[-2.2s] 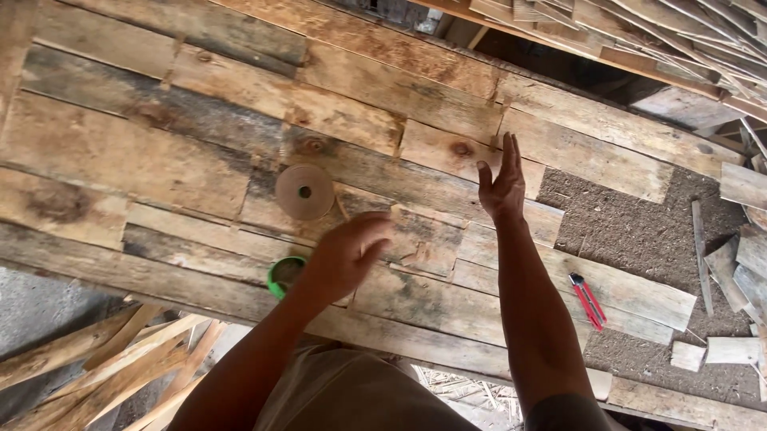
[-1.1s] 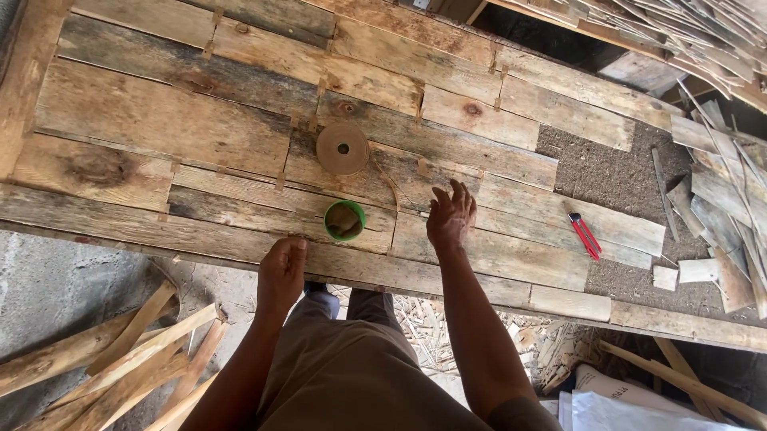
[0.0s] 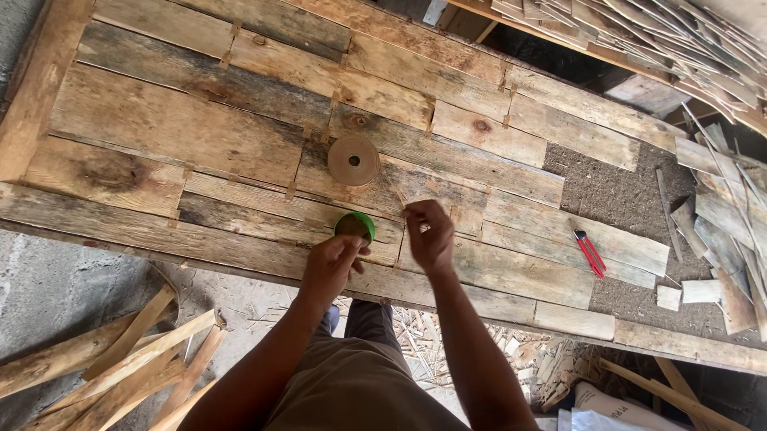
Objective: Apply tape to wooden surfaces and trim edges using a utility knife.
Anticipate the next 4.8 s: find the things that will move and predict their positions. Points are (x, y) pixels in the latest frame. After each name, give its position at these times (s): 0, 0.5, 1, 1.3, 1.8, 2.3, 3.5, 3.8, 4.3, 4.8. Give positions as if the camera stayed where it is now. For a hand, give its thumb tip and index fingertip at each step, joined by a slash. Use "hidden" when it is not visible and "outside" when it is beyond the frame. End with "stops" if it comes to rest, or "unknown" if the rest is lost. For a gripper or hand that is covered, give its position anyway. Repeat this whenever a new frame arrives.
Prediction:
short brown paper tape piece: (407, 212) (357, 242) (353, 242) (351, 237) (349, 236) (354, 235) (351, 233) (350, 228) (368, 227) (431, 183)
left hand: (358, 243)/(364, 246) (359, 245)/(359, 244) (350, 246)/(351, 243) (333, 239)/(326, 229) (351, 227)/(334, 228) (347, 230)/(333, 219) (347, 230)/(337, 214) (348, 231)/(339, 214) (363, 227)/(350, 211) (440, 188)/(416, 176)
right hand: (409, 209)/(406, 212) (368, 249)/(364, 242) (362, 243)/(365, 234) (359, 237)/(371, 228) (358, 238)/(370, 228) (365, 236)/(375, 226) (377, 260)/(368, 228) (372, 269)/(357, 228) (375, 239)/(384, 222) (444, 180)/(442, 183)

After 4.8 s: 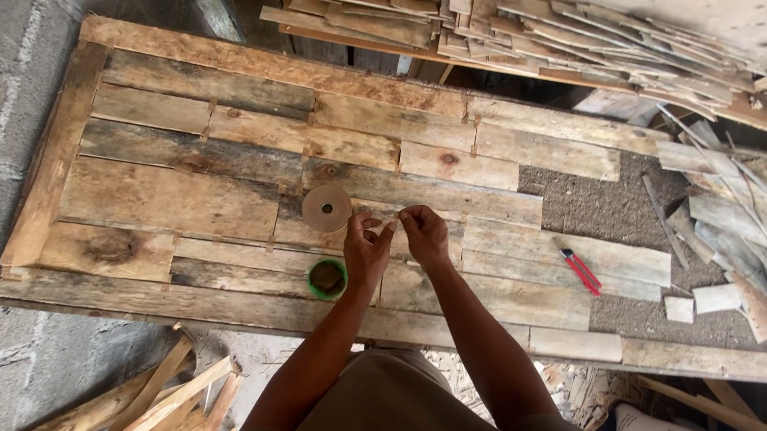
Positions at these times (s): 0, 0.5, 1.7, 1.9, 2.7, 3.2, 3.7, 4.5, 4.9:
short brown paper tape piece: (388, 219) (436, 151) (414, 132) (414, 132) (411, 131) (407, 130) (406, 129) (405, 132) (403, 134)
left hand: (393, 223)/(372, 214) (419, 184)/(403, 156) (422, 174)/(412, 141) (422, 175)/(412, 141) (419, 175)/(410, 142) (419, 174)/(409, 142) (419, 173)/(409, 141) (416, 172)/(411, 145) (419, 179)/(411, 147)
right hand: (402, 214)/(402, 217) (435, 153)/(437, 153) (411, 135)/(413, 136) (410, 135)/(412, 137) (410, 133)/(415, 130) (402, 137)/(424, 132) (405, 135)/(423, 130) stops

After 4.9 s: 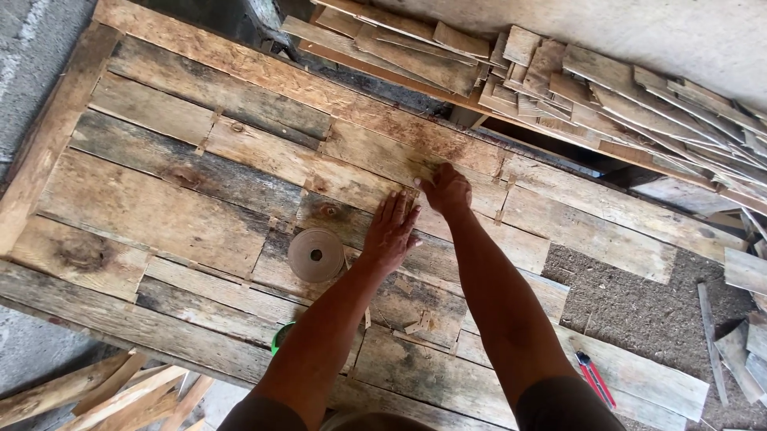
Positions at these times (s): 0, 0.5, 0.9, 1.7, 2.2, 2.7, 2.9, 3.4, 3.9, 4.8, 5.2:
short brown paper tape piece: (412, 328) (412, 328) (412, 328) (412, 328) (412, 328) (412, 328) (412, 328) (412, 328) (412, 328) (414, 303) (416, 300)
left hand: (422, 241)/(420, 204) (418, 243)/(416, 203) (428, 251)/(418, 210) (292, 428)/(293, 427) outside/(262, 419) (303, 407)/(297, 390) (310, 379)/(278, 357) (328, 405)/(313, 395) (291, 427)/(282, 417) (256, 369)/(248, 357) (263, 372)/(255, 356)
right hand: (414, 184)/(438, 178) (412, 189)/(437, 176) (414, 200)/(436, 173) (430, 255)/(441, 242) outside outside outside outside (430, 378)/(431, 364) (426, 303)/(418, 293) (423, 295)/(420, 293)

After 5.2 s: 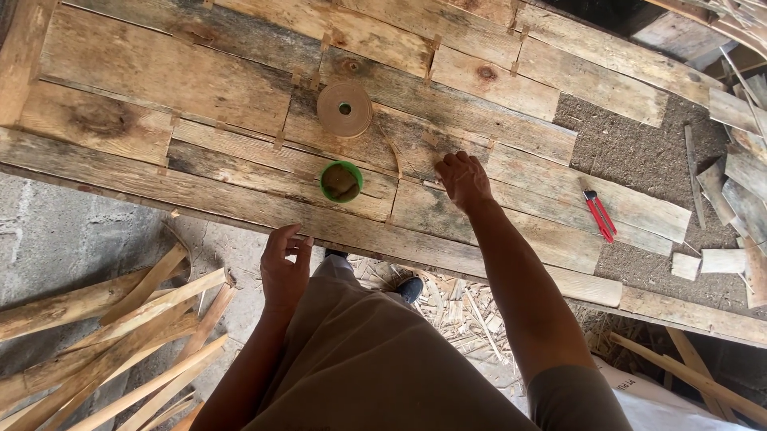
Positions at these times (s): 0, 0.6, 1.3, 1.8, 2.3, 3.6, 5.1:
short brown paper tape piece: (440, 176) (437, 177) (424, 174) (354, 223) (345, 220) (349, 181) (332, 184)
left hand: (310, 240)/(300, 226) (316, 244)/(307, 228) (339, 238)/(332, 221) (353, 224)/(351, 219) (338, 216)/(337, 217) (345, 172)/(313, 167) (324, 186)/(305, 175)
right hand: (444, 174)/(440, 173) (438, 180)/(438, 176) (416, 167)/(415, 171) (363, 221)/(358, 216) (354, 224)/(355, 220) (360, 181)/(371, 167) (375, 203)/(360, 172)

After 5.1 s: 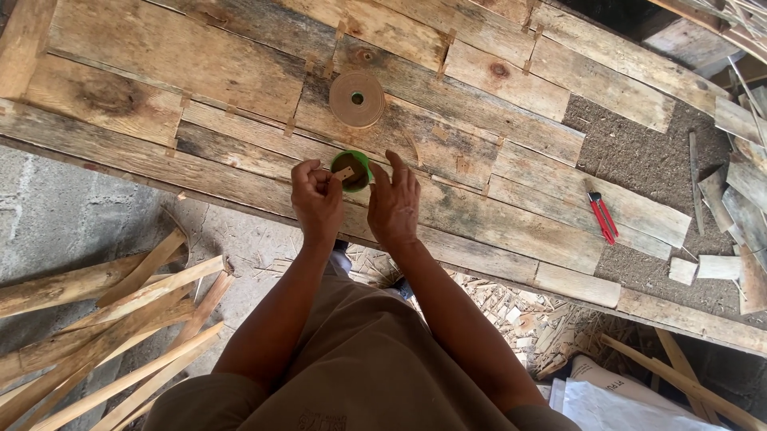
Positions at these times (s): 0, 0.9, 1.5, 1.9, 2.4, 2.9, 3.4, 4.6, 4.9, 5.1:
short brown paper tape piece: (344, 174) (398, 208) (415, 180) (416, 166) stops
left hand: (336, 175)/(318, 162) (395, 208)/(387, 199) (412, 205)/(401, 194) (430, 223)/(414, 194) (428, 218)/(412, 203) (428, 218)/(413, 199) (429, 218)/(411, 200) (426, 227)/(409, 194) (425, 236)/(413, 195) (416, 246)/(406, 210)
right hand: (385, 194)/(373, 163) (407, 204)/(406, 206) (420, 173)/(420, 177) (414, 163)/(418, 163) (413, 163)/(417, 162) (412, 164)/(416, 164) (414, 164)/(433, 155) (411, 168)/(431, 155) (409, 175)/(432, 156) (435, 160)/(434, 153)

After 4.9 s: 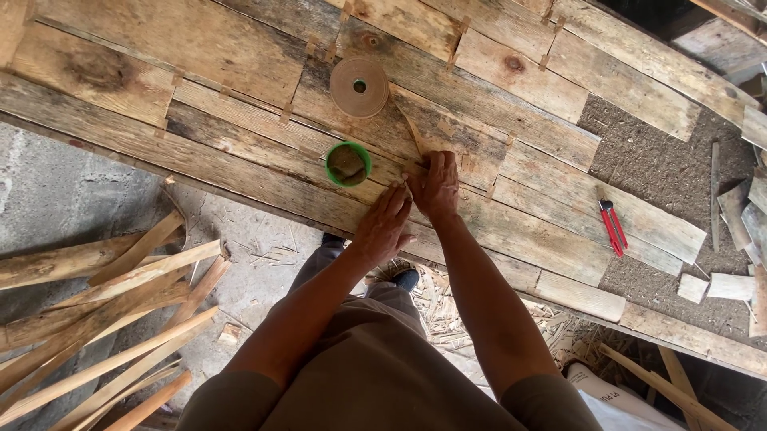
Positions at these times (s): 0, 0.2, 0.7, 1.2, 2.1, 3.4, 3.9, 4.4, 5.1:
short brown paper tape piece: (467, 164) (466, 161) (461, 153) (367, 197) (335, 182) (342, 177) (331, 176) stops
left hand: (416, 240)/(406, 197) (405, 250)/(398, 212) (382, 268)/(375, 236) (360, 215)/(359, 202) (328, 182)/(333, 181) (338, 169)/(317, 165) (336, 171)/(324, 153) (339, 174)/(326, 159) (334, 172)/(322, 157)
right hand: (403, 176)/(429, 157) (432, 161)/(432, 154) (452, 150)/(455, 147) (386, 194)/(379, 189) (353, 182)/(354, 182) (357, 179)/(371, 170) (348, 175)/(359, 161) (352, 175)/(365, 160) (342, 169)/(369, 161)

